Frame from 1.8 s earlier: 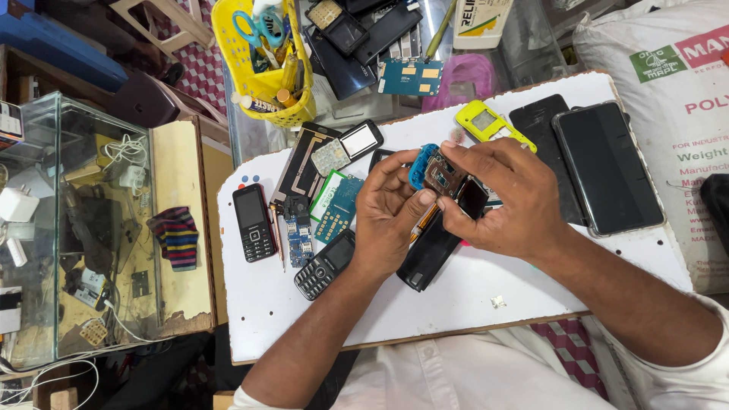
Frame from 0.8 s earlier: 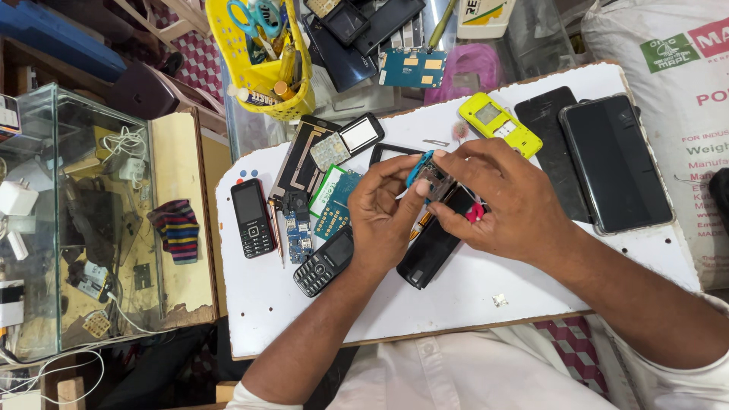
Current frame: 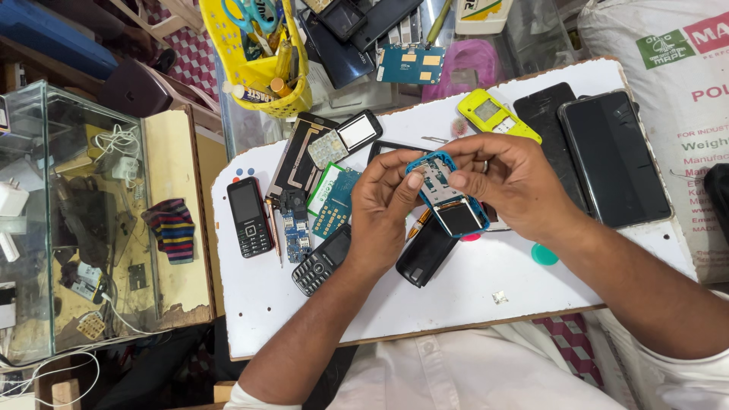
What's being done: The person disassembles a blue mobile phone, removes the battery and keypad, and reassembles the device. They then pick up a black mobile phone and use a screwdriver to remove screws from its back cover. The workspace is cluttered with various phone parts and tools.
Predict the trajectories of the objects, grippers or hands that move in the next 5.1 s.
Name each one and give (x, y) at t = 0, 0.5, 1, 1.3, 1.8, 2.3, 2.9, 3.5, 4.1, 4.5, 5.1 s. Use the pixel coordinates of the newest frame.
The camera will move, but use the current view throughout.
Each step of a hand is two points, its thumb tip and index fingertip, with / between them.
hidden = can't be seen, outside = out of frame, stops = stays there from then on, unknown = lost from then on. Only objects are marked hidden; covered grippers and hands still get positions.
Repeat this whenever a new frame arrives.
left hand: (417, 176)/(421, 156) (424, 181)/(420, 155) (435, 185)/(429, 159) (440, 186)/(431, 160) (437, 185)/(426, 164) (432, 181)/(421, 164) (431, 183)/(420, 164) (438, 189)/(428, 165) (434, 187)/(428, 167) (437, 191)/(439, 165) (443, 196)/(441, 167)
right hand: (454, 179)/(443, 156) (463, 166)/(459, 154) (465, 161)/(463, 159) (464, 162)/(464, 160) (460, 164)/(461, 163) (464, 161)/(458, 158) (461, 169)/(451, 158) (457, 167)/(455, 154) (458, 173)/(457, 156) (458, 178)/(455, 158) (456, 187)/(452, 166)

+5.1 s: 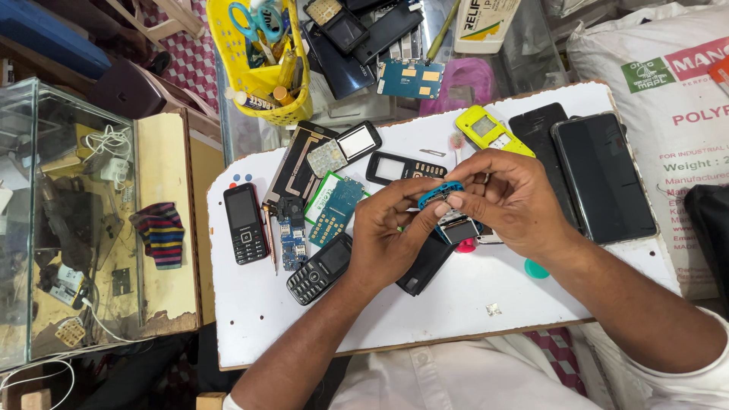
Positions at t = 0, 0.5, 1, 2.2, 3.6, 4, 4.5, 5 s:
blue mobile phone body: (450, 214) (446, 216) (438, 213) (443, 213) (440, 233) (437, 232) (433, 232) (429, 231)
left hand: (443, 210)/(442, 181) (439, 208)/(431, 182) (435, 206)/(431, 180) (433, 201)/(433, 178) (438, 218)/(438, 195) (430, 215)/(429, 195) (428, 215)/(428, 196) (424, 211)/(425, 190)
right hand: (455, 201)/(452, 181) (455, 205)/(444, 179) (450, 208)/(443, 195) (450, 185)/(443, 181) (445, 191)/(444, 181) (443, 188)/(439, 182) stops

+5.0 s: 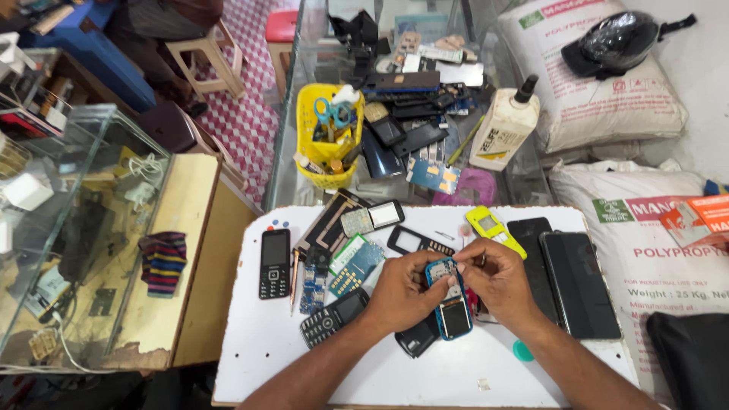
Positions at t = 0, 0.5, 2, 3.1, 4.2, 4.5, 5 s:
blue mobile phone body: (449, 300) (451, 294) (455, 282) (464, 271) (461, 284) (463, 286) (471, 267)
left hand: (450, 280)/(452, 263) (449, 275)/(450, 258) (449, 274)/(453, 263) (435, 266)/(447, 250) (448, 281)/(452, 253) (448, 284)/(453, 257) (425, 258)/(422, 237)
right hand: (461, 266)/(458, 259) (461, 267)/(456, 254) (459, 276)/(464, 271) (476, 261)/(466, 252) (461, 270)/(457, 257) (463, 265)/(459, 260) (490, 277)/(492, 265)

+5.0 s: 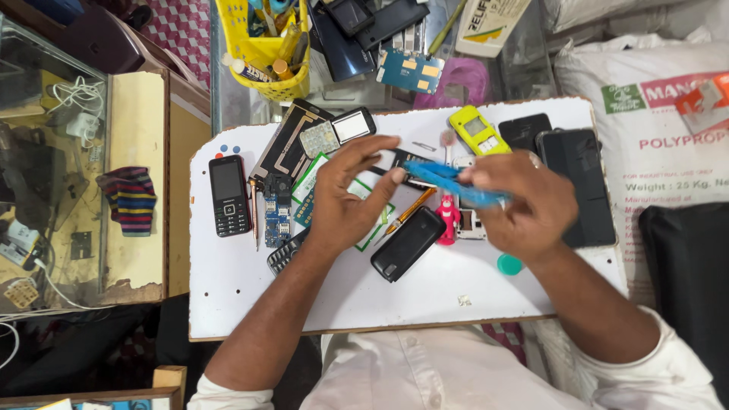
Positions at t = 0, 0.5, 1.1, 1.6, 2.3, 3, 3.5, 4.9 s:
blue mobile phone body: (453, 182) (426, 183) (418, 181) (433, 200) (439, 199) (461, 183) (464, 164) (416, 182)
left hand: (398, 176)/(393, 150) (415, 211)/(426, 178) (409, 181)/(414, 185) (417, 194)/(414, 180) (424, 203)/(420, 180) (436, 197)/(432, 181) (434, 190)/(432, 170) (401, 170)/(393, 173)
right hand: (476, 192)/(479, 177) (442, 214)/(438, 218) (453, 228)/(434, 209) (457, 182)/(456, 164) (453, 187)/(454, 176) (486, 162)/(490, 157) (499, 138)/(507, 135) (432, 197)/(444, 194)

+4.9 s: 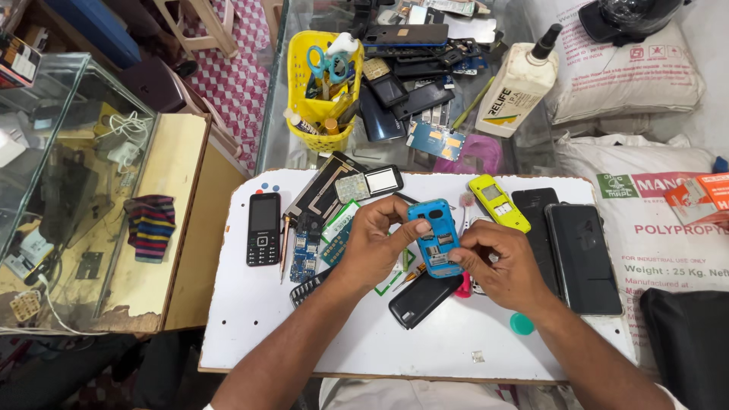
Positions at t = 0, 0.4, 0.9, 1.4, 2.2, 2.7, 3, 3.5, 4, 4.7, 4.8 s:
blue mobile phone body: (437, 239) (440, 235) (433, 227) (433, 231) (441, 229) (462, 223) (461, 218) (455, 215) (433, 233) (452, 254) (453, 256)
left hand: (427, 226)/(418, 228) (429, 220)/(423, 223) (414, 207)/(416, 213) (416, 208)/(410, 219) (419, 206)/(413, 224) (418, 211)/(422, 217) (437, 233)/(444, 223) (433, 233)/(432, 216) (426, 224)/(420, 219) (445, 244)/(443, 233) (447, 245)/(446, 234)
right hand: (450, 254)/(460, 253) (456, 249)/(463, 256) (457, 252)/(456, 252) (455, 256)/(457, 260) (441, 278)/(467, 226) (476, 235)/(478, 220) (486, 234)/(479, 219) (479, 246)/(467, 217) (449, 271)/(442, 234) (463, 250)/(467, 245) (462, 250)/(466, 245)

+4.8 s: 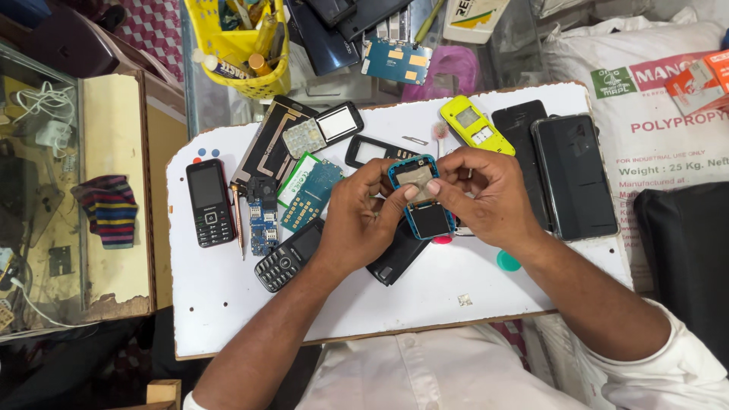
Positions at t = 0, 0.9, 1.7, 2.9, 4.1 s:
blue mobile phone body: (423, 198) (407, 179) (403, 191) (412, 174) (360, 204)
left hand: (413, 187)/(412, 173) (393, 165)/(391, 157) (395, 167)/(399, 160) (389, 172)/(384, 140) (308, 151)/(393, 138)
right hand: (433, 189)/(437, 182) (439, 187)/(423, 160) (422, 249)/(408, 196) (424, 201)/(434, 126) (504, 154)/(498, 147)

